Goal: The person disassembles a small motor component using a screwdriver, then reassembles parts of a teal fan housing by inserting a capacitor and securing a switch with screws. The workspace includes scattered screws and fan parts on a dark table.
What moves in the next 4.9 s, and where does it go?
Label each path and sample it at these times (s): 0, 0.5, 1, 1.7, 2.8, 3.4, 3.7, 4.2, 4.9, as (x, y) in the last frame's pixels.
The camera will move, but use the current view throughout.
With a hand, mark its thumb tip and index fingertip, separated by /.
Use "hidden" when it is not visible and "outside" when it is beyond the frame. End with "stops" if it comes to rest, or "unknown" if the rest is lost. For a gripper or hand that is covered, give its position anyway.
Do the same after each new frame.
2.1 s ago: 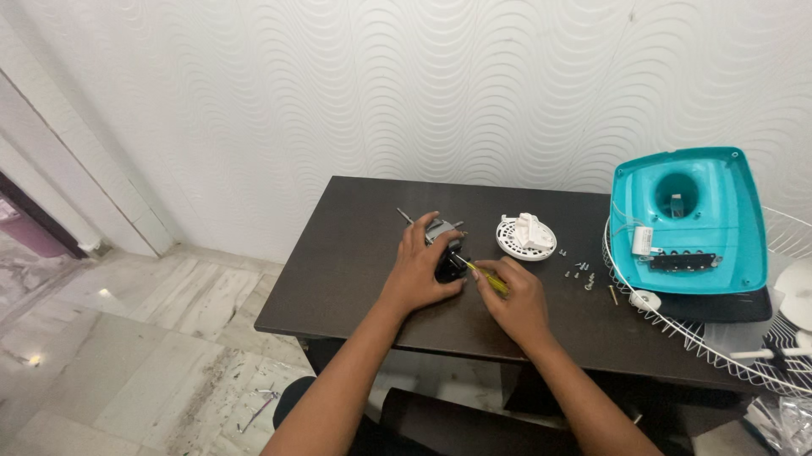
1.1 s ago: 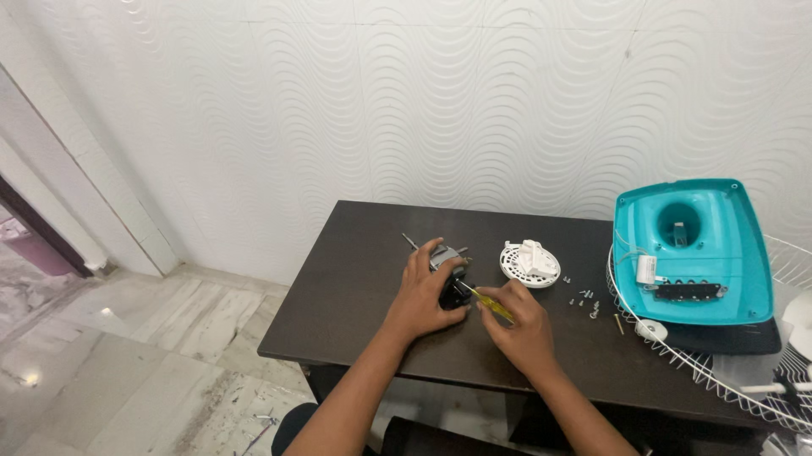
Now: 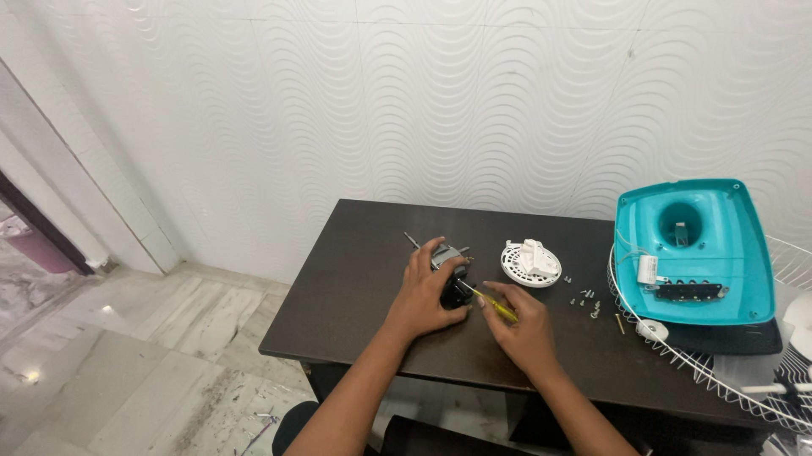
yellow-handled screwdriver: (490, 301) (494, 303) (491, 301) (489, 302) (492, 303) (491, 304) (493, 305) (492, 301) (500, 273)
left hand: (465, 310)/(463, 261) (464, 312)/(464, 263) (465, 310)/(463, 261) (465, 311)/(462, 262) (466, 312)/(464, 261) (467, 311)/(463, 262) (465, 313)/(462, 262) (468, 312)/(468, 272) (439, 279)/(442, 275)
right hand: (483, 302)/(487, 286) (484, 297)/(486, 288) (481, 304)/(481, 293) (479, 305)/(482, 288) (483, 303)/(484, 293) (484, 310)/(479, 296) (482, 299)/(483, 291) (484, 307)/(480, 293) (503, 292)/(490, 275)

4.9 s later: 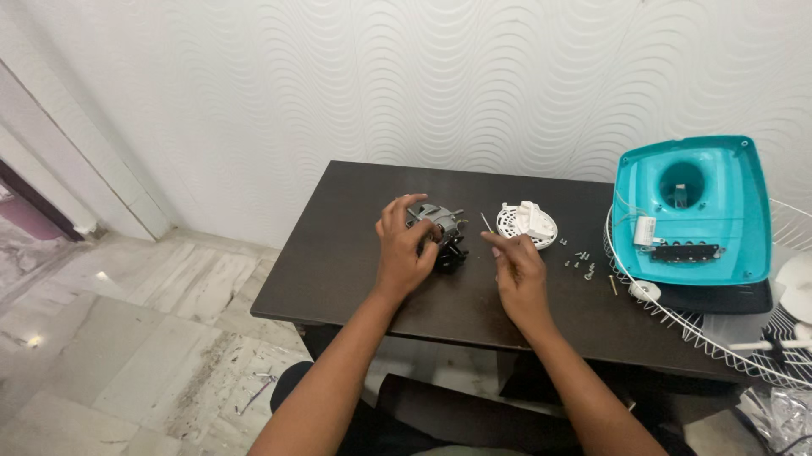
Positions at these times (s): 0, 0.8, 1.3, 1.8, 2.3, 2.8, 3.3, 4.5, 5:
yellow-handled screwdriver: (494, 236) (489, 255) (500, 250) (494, 252) (496, 253) (493, 252) (500, 263) (533, 269) (542, 264)
black plastic gearbox housing: (449, 253) (454, 258) (477, 260) (478, 266) (482, 266) (481, 268) (486, 276) (510, 256) (511, 255)
left hand: (432, 243)/(434, 240) (437, 257)/(443, 253) (449, 253)/(458, 234) (463, 265)/(468, 252) (466, 265)/(469, 253) (466, 263)/(469, 251) (471, 265)/(471, 257) (460, 258)/(481, 242) (490, 259)/(501, 223)
right hand: (497, 255)/(484, 238) (466, 262)/(476, 252) (485, 253)/(487, 247) (480, 256)/(480, 246) (483, 257)/(481, 246) (484, 257)/(481, 247) (491, 267)/(495, 264) (518, 270)/(521, 268) (524, 278)/(522, 258)

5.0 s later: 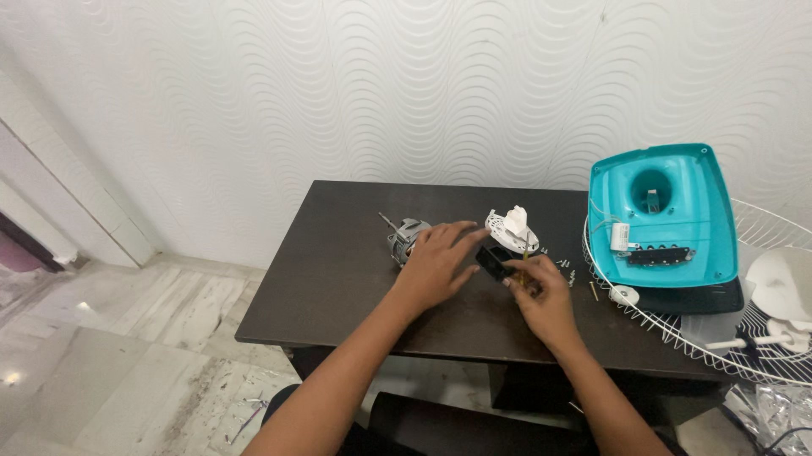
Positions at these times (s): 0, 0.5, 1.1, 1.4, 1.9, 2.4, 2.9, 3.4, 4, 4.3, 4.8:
yellow-handled screwdriver: (524, 270) (556, 256) (499, 267) (506, 270) (500, 267) (527, 281) (582, 256) (557, 245) (555, 247) (541, 264) (518, 260)
black plastic gearbox housing: (494, 262) (476, 258) (469, 256) (467, 252) (467, 253) (468, 253) (479, 266) (478, 266) (480, 266) (486, 271) (497, 262)
small metal screw: hidden (498, 274) (498, 274) (498, 274) (485, 278) (510, 276) (556, 254) (560, 255) hidden hidden hidden
left hand: (473, 267)/(482, 232) (459, 268)/(461, 257) (461, 269)/(456, 257) (458, 268)/(453, 255) (457, 265)/(452, 255) (459, 267)/(454, 255) (467, 276)/(465, 265) (466, 277)/(464, 264) (466, 278)/(463, 265) (474, 283)/(471, 270) (458, 263)/(449, 228)
right hand: (507, 285)/(505, 265) (542, 265)/(529, 250) (494, 287)/(492, 278) (495, 289)/(494, 277) (483, 282)/(486, 275) (510, 287)/(509, 274) (556, 261)/(558, 253) (567, 261)/(560, 256) (571, 264)/(555, 257) (516, 275)/(508, 250) (494, 280)/(500, 256)

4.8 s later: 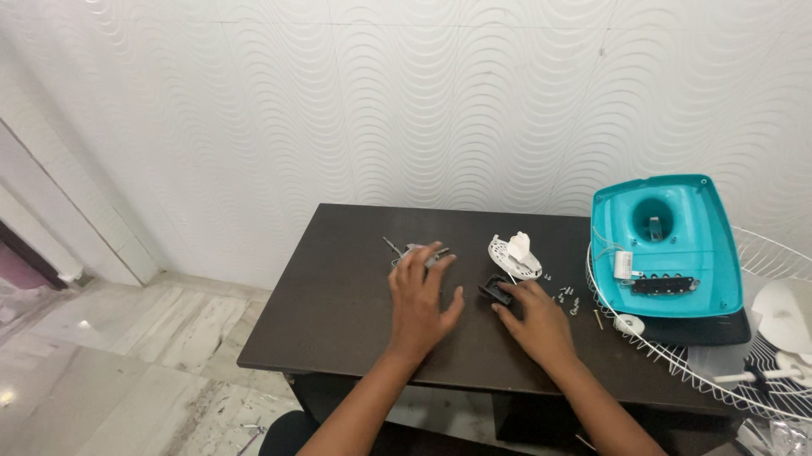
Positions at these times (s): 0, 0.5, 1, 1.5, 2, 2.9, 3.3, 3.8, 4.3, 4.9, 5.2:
grey metal fan motor: (416, 263) (421, 265) (405, 256) (379, 256) (403, 254) (447, 232) (480, 248) (411, 254) (413, 261) (420, 260) (417, 255)
yellow-handled screwdriver: (518, 286) (524, 286) (539, 300) (540, 297) (551, 294) (801, 328) (757, 326) (588, 311) (522, 308) stops
left hand: (459, 290)/(449, 254) (437, 288)/(413, 244) (407, 262)/(395, 245) (352, 256)/(384, 255) (380, 251)/(397, 250) (440, 238)/(422, 221) (472, 262)/(441, 226) (415, 266)/(388, 233) (423, 277)/(401, 239) (445, 295)/(431, 249) (448, 295)/(442, 282)
right hand: (495, 306)/(500, 282) (499, 308)/(499, 284) (509, 299)/(511, 279) (510, 295)/(511, 276) (522, 291)/(543, 250) (775, 315)/(763, 303) (720, 305)/(763, 278) (570, 303)/(578, 268) (511, 312)/(510, 274) (513, 311)/(516, 276) (512, 311)/(516, 277)

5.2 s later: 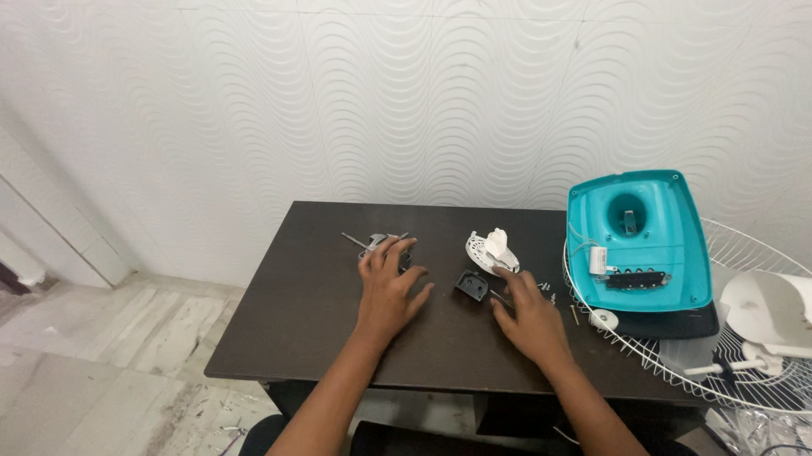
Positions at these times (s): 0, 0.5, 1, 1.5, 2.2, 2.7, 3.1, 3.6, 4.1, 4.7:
grey metal fan motor: (383, 255) (401, 267) (401, 267) (401, 267) (401, 267) (401, 267) (393, 266) (388, 265) (382, 258) (335, 266)
yellow-handled screwdriver: (504, 300) (513, 276) (611, 229) (699, 264) (607, 275) (680, 248) (693, 268) (713, 272) (739, 250) (574, 246)
teal fan base housing: (637, 241) (637, 241) (637, 241) (637, 241) (637, 241) (637, 241) (633, 247) (644, 245) (665, 213) (496, 224)
left hand: (429, 290)/(423, 277) (436, 296)/(429, 287) (447, 268)/(446, 251) (442, 298)/(445, 280) (441, 302)/(444, 287) (432, 291)/(435, 275) (412, 275)/(409, 253) (408, 273)/(399, 239) (399, 269)/(396, 240) (351, 276)/(356, 247)
right hand: (493, 304)/(497, 269) (502, 297)/(506, 266) (595, 233)/(600, 216) (677, 260)/(683, 246) (592, 278)/(602, 247) (659, 241)/(687, 215) (674, 259)/(701, 254) (692, 260)/(706, 257) (710, 240)/(710, 250) (548, 233)/(539, 236)

